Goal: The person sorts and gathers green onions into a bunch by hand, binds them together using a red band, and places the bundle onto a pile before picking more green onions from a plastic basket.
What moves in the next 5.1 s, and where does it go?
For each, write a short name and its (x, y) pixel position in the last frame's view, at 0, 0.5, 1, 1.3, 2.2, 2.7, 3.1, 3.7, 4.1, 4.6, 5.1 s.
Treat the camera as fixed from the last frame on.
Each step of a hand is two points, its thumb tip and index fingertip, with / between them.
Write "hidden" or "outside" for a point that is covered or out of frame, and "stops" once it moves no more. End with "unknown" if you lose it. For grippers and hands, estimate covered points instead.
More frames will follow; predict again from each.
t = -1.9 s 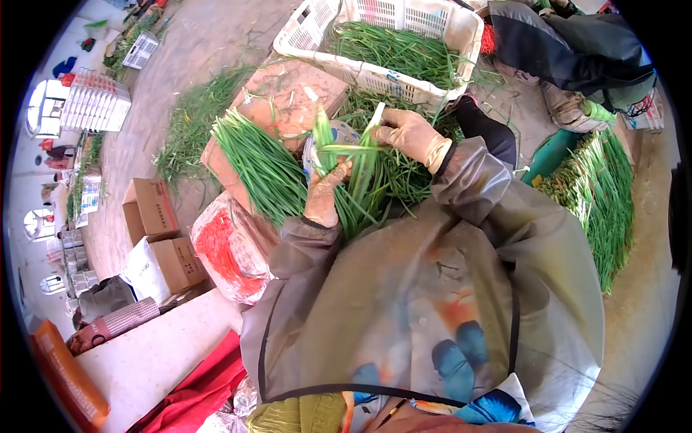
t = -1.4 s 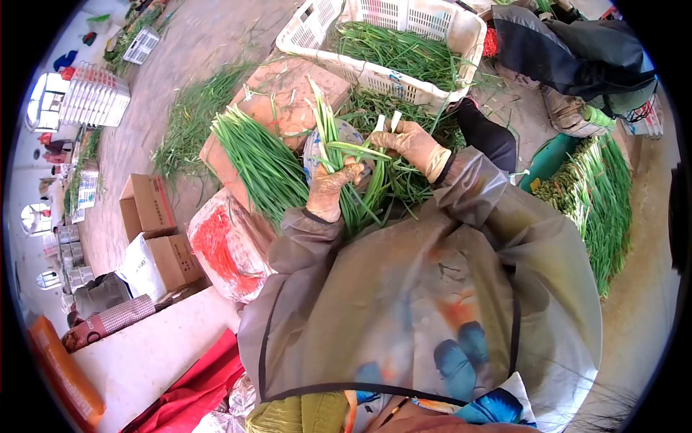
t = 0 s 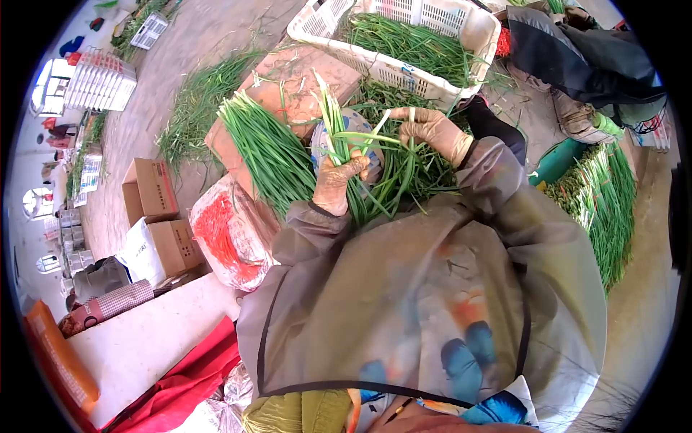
small handful of green onions: (348, 157) (365, 150) (361, 151) (355, 155) (355, 156) (369, 147) (374, 153) (391, 155) (407, 148) (383, 164) (388, 161)
left hand: (365, 161)/(359, 154) (365, 154)/(373, 139) (349, 151)/(358, 145) (342, 149)/(354, 144) (345, 151)/(354, 143) (362, 153)/(373, 151) (366, 128)/(369, 118) (338, 133)/(345, 127) (376, 171)/(378, 150) (375, 155)/(370, 135) (373, 151)/(371, 131)
right hand: (402, 128)/(389, 119) (419, 68)/(410, 77) (371, 116)/(369, 113) (387, 113)/(386, 118) (402, 116)/(396, 105) (380, 88)/(380, 86) (359, 120)/(365, 103) (406, 100)/(406, 101) (456, 51)/(448, 55) (365, 133)/(374, 113) (369, 124)/(367, 118)

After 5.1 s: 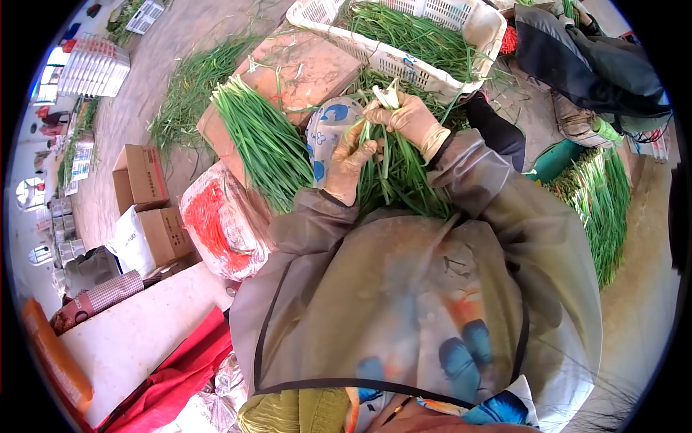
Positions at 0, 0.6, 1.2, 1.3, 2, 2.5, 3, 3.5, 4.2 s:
small handful of green onions: (389, 154) (380, 154) (376, 163) (377, 163) (405, 146) (398, 157) (413, 147) (493, 58) (379, 144)
left hand: (374, 142)/(373, 122) (366, 137)/(369, 126) (350, 139)/(360, 138) (340, 137)/(352, 132) (363, 140)/(369, 148) (367, 143)/(369, 167) (371, 142)/(381, 162) (337, 170)/(343, 157) (394, 137)/(412, 125)
right hand: (370, 115)/(369, 108) (372, 125)/(378, 121) (391, 140)/(393, 128) (394, 134)/(398, 127) (420, 89)/(422, 78) (379, 132)/(376, 129) (385, 113)/(376, 110) outside (427, 1)/(406, 3)

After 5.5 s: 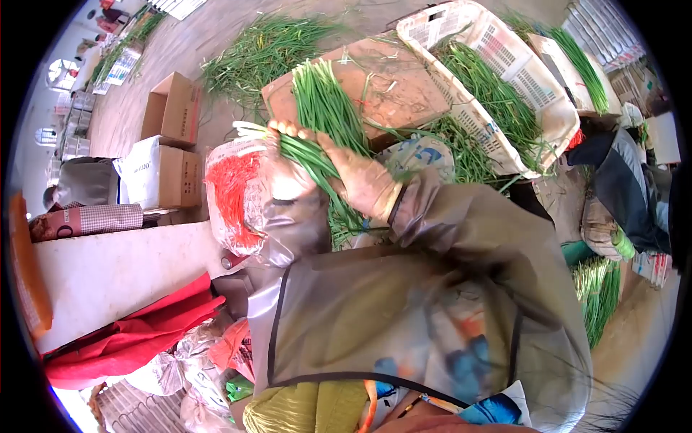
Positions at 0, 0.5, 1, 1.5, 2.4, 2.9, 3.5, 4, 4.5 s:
large bunch of green onions: (328, 108) (328, 108) (321, 110) (307, 105) (316, 126) stops
small handful of green onions: (308, 157) (344, 111) hidden hidden hidden hidden hidden hidden hidden
red tying band: hidden hidden hidden (343, 64) (343, 64) (343, 64) (291, 100) (287, 109) (303, 87)
left hand: (269, 133)/(274, 128) (318, 71)/(324, 68) (301, 114)/(290, 113) (343, 147)/(307, 133) (289, 135)/(283, 133) (247, 126)/(244, 129) (284, 98)/(280, 92) (279, 124)/(276, 126) (301, 102)/(302, 103)
right hand: (326, 180)/(325, 140) (358, 106)/(356, 94) (333, 99)/(339, 89) (309, 121)/(330, 89) (315, 125)/(333, 90) stops

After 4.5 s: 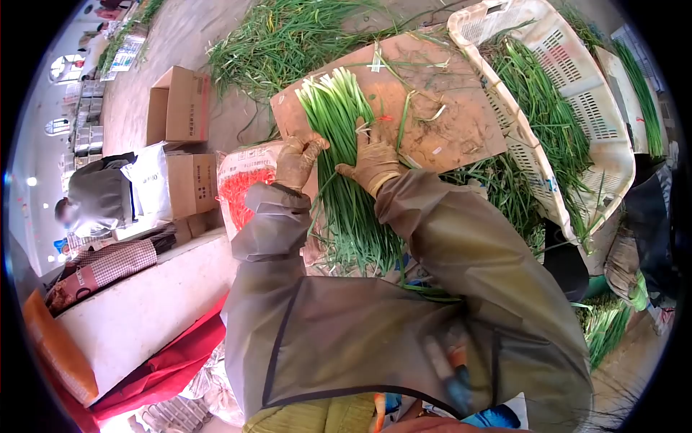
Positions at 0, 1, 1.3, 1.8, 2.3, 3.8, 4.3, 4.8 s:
large bunch of green onions: (344, 157) (354, 160) (362, 160) (344, 165) (350, 171) (358, 176) (360, 178) (353, 176)
red tying band: (318, 146) (377, 118) (379, 118) (332, 115) (348, 120) (355, 118) (353, 119) (347, 122)
left hand: (319, 142)/(321, 141) (364, 117)/(367, 107) (365, 112)/(365, 106) (335, 126)/(338, 115) (341, 126)/(340, 125) (346, 123)/(346, 119) (348, 124)/(347, 115) (351, 143)/(344, 126)
right hand: (341, 167)/(368, 119) (356, 182)/(367, 139) (387, 120)/(390, 119) (337, 121)/(344, 118) (351, 117)/(347, 112) (354, 121)/(354, 114) (357, 119)/(354, 116) (361, 110)/(366, 108)

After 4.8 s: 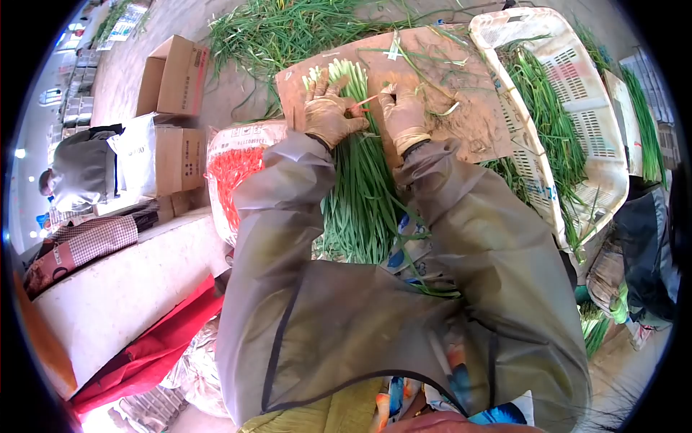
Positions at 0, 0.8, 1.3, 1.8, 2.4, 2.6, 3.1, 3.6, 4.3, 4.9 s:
large bunch of green onions: (357, 162) (362, 155) (318, 160) (424, 98) (353, 123) (331, 85) (361, 133) (372, 130) (346, 144) (458, 345)
red tying band: (362, 105) (357, 110) (293, 115) (311, 114) (248, 96) (334, 10) (394, 120) (380, 106) (402, 188) (426, 331)
left hand: (364, 126)/(357, 109) (345, 131)/(333, 114) (299, 181)/(298, 115) (346, 118)/(372, 76) (340, 128)/(376, 92) (342, 138)/(322, 89) (334, 152)/(321, 126) (380, 146)/(357, 83) (395, 127)/(379, 109) (436, 333)/(432, 324)
right hand: (378, 95)/(384, 94) (386, 114)/(402, 121) (338, 196)/(354, 118) (505, 85)/outside (401, 150)/(405, 73) (372, 190)/(382, 161) (443, 138)/(450, 133) (395, 128)/(395, 127) (398, 129)/(402, 114) (518, 333)/(470, 309)

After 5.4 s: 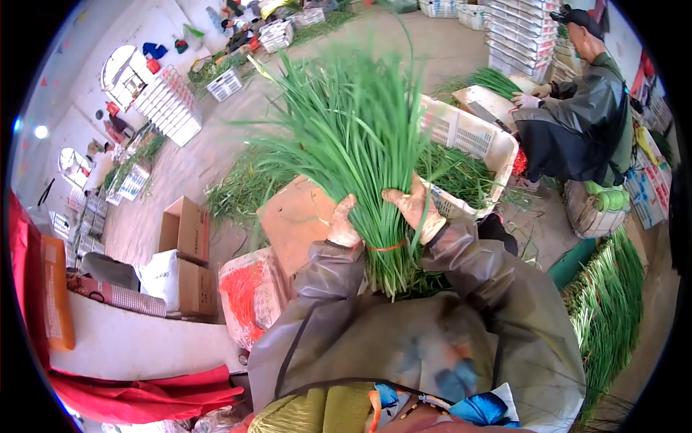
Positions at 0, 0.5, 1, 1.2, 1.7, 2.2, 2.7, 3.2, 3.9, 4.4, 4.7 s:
large bunch of green onions: (368, 173) (379, 152) (393, 211) (383, 222) (379, 246) (363, 239) (364, 240) (369, 244) (367, 242) (371, 236) (370, 236)
red tying band: (385, 248) (358, 236) (340, 282) (329, 293) (331, 310) (329, 310) (337, 308) (346, 309) (346, 306) stops
left hand: (349, 194)/(365, 182) (353, 170)/(364, 164) (362, 235)/(361, 215) (349, 253)/(351, 236) (346, 272)/(348, 254) (336, 268)/(334, 250) (340, 257)/(339, 241) (348, 262)/(348, 250) (347, 253)/(350, 247) (348, 257)/(351, 251) (351, 261)/(355, 257)
right hand: (387, 193)/(390, 172) (535, 135)/(537, 126) (462, 133)/(451, 122) (448, 152)/(440, 147) (547, 124)/(536, 120) (419, 205)/(418, 204) (422, 241)/(423, 243) (455, 218)/(454, 214) (396, 269)/(392, 261) (373, 270)/(375, 266) (362, 286)/(362, 282)

